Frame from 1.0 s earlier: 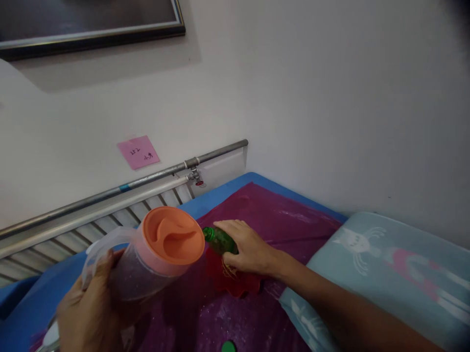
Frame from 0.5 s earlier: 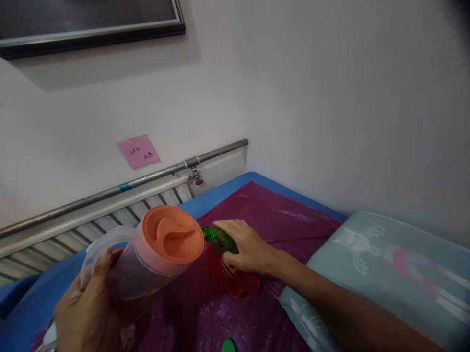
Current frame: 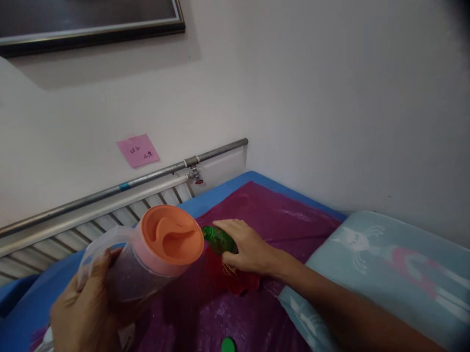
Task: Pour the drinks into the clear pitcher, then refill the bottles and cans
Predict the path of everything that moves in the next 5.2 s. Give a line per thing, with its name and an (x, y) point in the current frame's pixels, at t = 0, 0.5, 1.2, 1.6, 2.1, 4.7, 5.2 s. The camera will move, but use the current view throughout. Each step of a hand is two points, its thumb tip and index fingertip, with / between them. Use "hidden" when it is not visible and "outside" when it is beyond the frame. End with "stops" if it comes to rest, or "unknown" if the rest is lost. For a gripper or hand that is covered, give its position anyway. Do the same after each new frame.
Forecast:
clear pitcher with orange lid: (149, 258) (149, 258) (148, 258) (147, 259) (147, 259) (156, 251) (156, 251)
green plastic bottle: (222, 242) (222, 242) (222, 243) (222, 243) (221, 244) (233, 236) (230, 240)
green bottle cap: (228, 345) (228, 345) (228, 345) (228, 345) (228, 345) (228, 345) (208, 287)
left hand: (119, 254)/(116, 251) (117, 253)/(112, 251) (115, 254)/(109, 253) (115, 254)/(111, 254) (117, 252)/(111, 252) (171, 299)/(168, 303) (212, 298)/(210, 284)
right hand: (227, 253)/(212, 224) (226, 253)/(211, 225) (226, 254)/(210, 227) (226, 254)/(210, 227) (226, 255)/(210, 227) (230, 234)/(225, 203) (229, 241)/(218, 211)

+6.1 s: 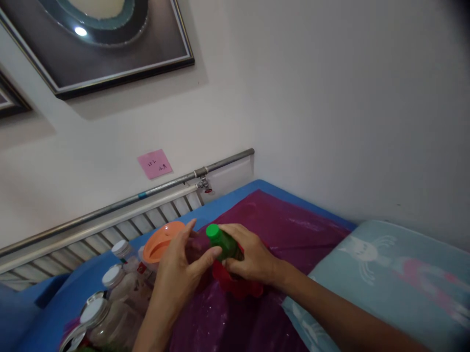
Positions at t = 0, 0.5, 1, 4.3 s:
green plastic bottle: (228, 247) (253, 209) stops
green bottle cap: (213, 232) (252, 190) (247, 191) (247, 191)
left hand: (215, 246)/(196, 221) (224, 285)/(225, 278) (223, 290)/(225, 282) (196, 284)/(198, 274)
right hand: (228, 258)/(214, 229) (250, 209)/(254, 190) (255, 206)/(258, 194) (228, 237)/(219, 212)

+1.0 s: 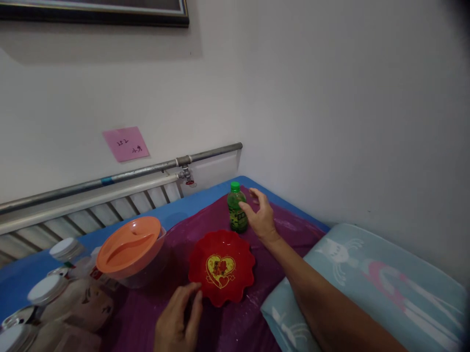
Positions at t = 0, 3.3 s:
left hand: (200, 297)/(203, 287) (169, 299)/(172, 285)
right hand: (242, 203)/(245, 190) (212, 238)/(204, 208)

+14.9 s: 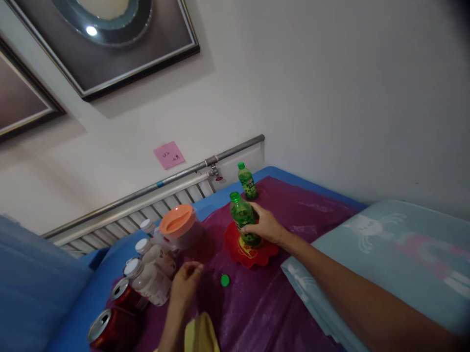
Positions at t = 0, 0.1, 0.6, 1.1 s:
green plastic bottle: (245, 219) (245, 220) (242, 222) (240, 228)
green bottle cap: (225, 281) (224, 281) (213, 235) (213, 215)
right hand: (243, 228)/(240, 206) (243, 228)/(240, 206) (244, 234)/(238, 208) (250, 238)/(235, 214)

